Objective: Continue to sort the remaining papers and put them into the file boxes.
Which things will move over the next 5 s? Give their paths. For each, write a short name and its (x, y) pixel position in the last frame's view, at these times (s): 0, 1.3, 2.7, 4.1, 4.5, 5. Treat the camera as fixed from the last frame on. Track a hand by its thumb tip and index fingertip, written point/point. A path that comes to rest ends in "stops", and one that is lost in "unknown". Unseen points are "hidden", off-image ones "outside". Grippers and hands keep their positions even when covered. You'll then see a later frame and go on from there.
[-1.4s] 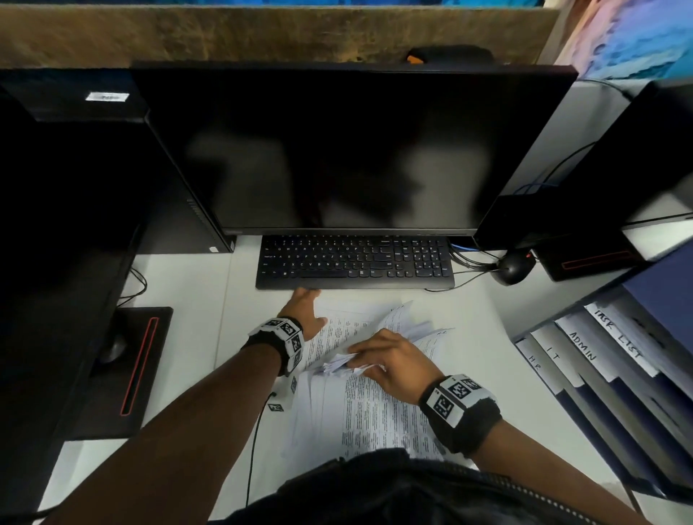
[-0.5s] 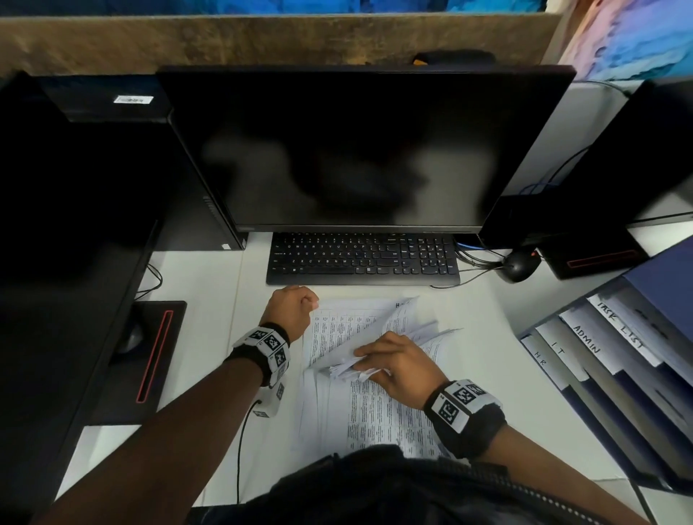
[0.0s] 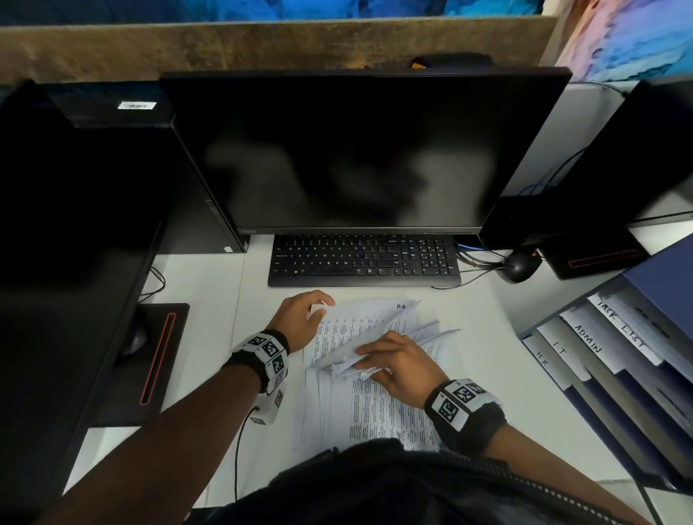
stack of printed papers marked H.R.: (374, 388) (373, 387) (348, 257) (398, 322) (409, 318) (397, 297)
left hand: (320, 309)/(332, 306) (342, 333)/(339, 333) (293, 216)/(300, 199) (365, 268)/(362, 244) (393, 277)/(390, 248) (350, 253)/(342, 233)
right hand: (369, 376)/(355, 364) (370, 364)/(353, 356) (372, 346)/(363, 344) (413, 277)/(392, 278) (412, 246)/(409, 233) (441, 264)/(442, 250)

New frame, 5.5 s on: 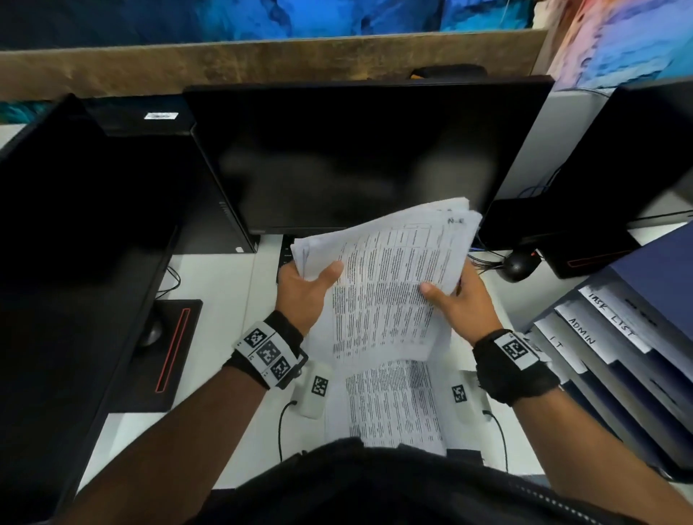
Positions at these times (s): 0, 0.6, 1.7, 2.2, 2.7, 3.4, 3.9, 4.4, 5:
stack of printed papers marked H.R.: (381, 290) (389, 263) (402, 316) (467, 337) (475, 382) (475, 388) (497, 406) (540, 397) (566, 397)
left hand: (338, 262)/(336, 252) (356, 282)/(353, 269) (361, 326)/(359, 316) (441, 313)/(450, 290) (442, 339)/(452, 334) (434, 362)/(439, 352) (446, 373)/(455, 361) (487, 379)/(488, 350) (531, 384)/(533, 379)
right hand: (421, 282)/(433, 257) (425, 277)/(440, 260) (447, 323)/(451, 321) (525, 318)/(516, 278) (536, 380)/(553, 349) (561, 441)/(555, 459) (607, 443)/(606, 435) (591, 441)/(599, 442) (603, 457)/(610, 456)

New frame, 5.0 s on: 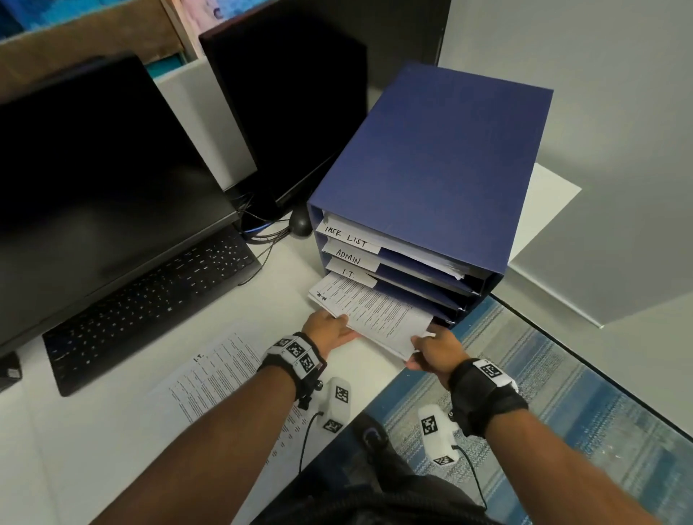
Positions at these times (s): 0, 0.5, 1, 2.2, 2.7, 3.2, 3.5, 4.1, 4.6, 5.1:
stack of printed papers marked I.T.: (222, 388) (222, 388) (222, 388) (251, 408) (252, 407) (245, 409) (246, 406) (242, 406) (242, 407) (238, 410)
left hand: (346, 320)/(349, 313) (366, 298)/(360, 305) (365, 294)/(367, 291) (153, 414)/(134, 401) (155, 408)/(142, 396) (164, 395)/(161, 394) (136, 388)/(145, 383) (148, 399)/(146, 392) (140, 401)/(144, 395) (134, 390)/(140, 379)
right hand: (415, 339)/(425, 332) (418, 335)/(414, 339) (424, 320)/(413, 323) (239, 345)/(244, 338) (234, 341)/(239, 331) (203, 367)/(188, 348) (193, 397)/(188, 388) (158, 392)/(157, 393) (173, 399)/(170, 401) (158, 401)/(150, 401)

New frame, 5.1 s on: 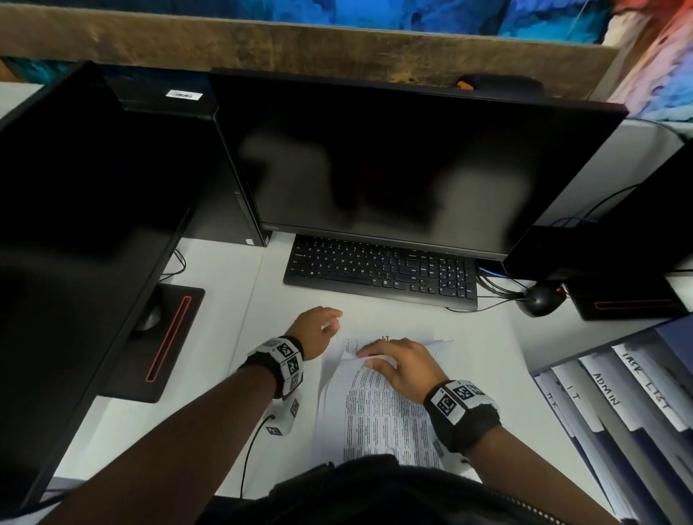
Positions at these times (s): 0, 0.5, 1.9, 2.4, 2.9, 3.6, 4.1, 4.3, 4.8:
stack of printed papers marked I.T.: (381, 407) (380, 406) (379, 406) (379, 409) (380, 406) (378, 406) (377, 407) (383, 405) (399, 385)
left hand: (338, 326)/(342, 319) (335, 336)/(338, 332) (336, 344)/(336, 323) (348, 351)/(348, 346) (335, 342)/(338, 327) (339, 349)/(340, 337) (350, 358)/(353, 351) (359, 351)/(359, 350) (389, 330)/(393, 305)
right hand: (367, 360)/(359, 353) (364, 364)/(355, 363) (365, 367)/(358, 363) (368, 370)/(357, 364) (367, 366)/(359, 360) (364, 360)/(357, 337) (370, 361)/(369, 358) (378, 351)/(380, 350) (416, 322)/(426, 299)

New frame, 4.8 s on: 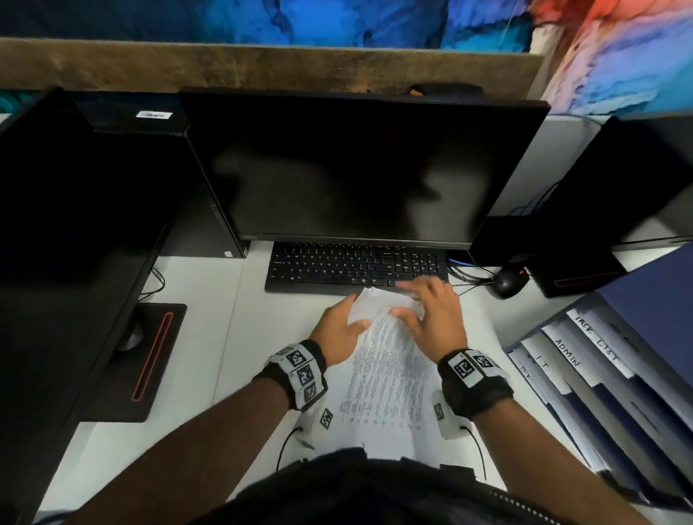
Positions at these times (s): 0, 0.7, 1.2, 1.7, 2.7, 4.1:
stack of printed papers marked I.T.: (383, 370) (403, 289) (396, 319) (426, 345) (466, 409) (584, 409)
left hand: (370, 320)/(371, 296) (354, 279)/(355, 272) (355, 316)/(357, 317) (405, 307)/(409, 297) (421, 363)/(428, 356) (549, 406)/(554, 404)
right hand: (394, 309)/(401, 287) (449, 291)/(459, 277) (440, 322)/(444, 306) (476, 316)/(467, 279) (568, 445)/(559, 433) (622, 472)/(612, 468)

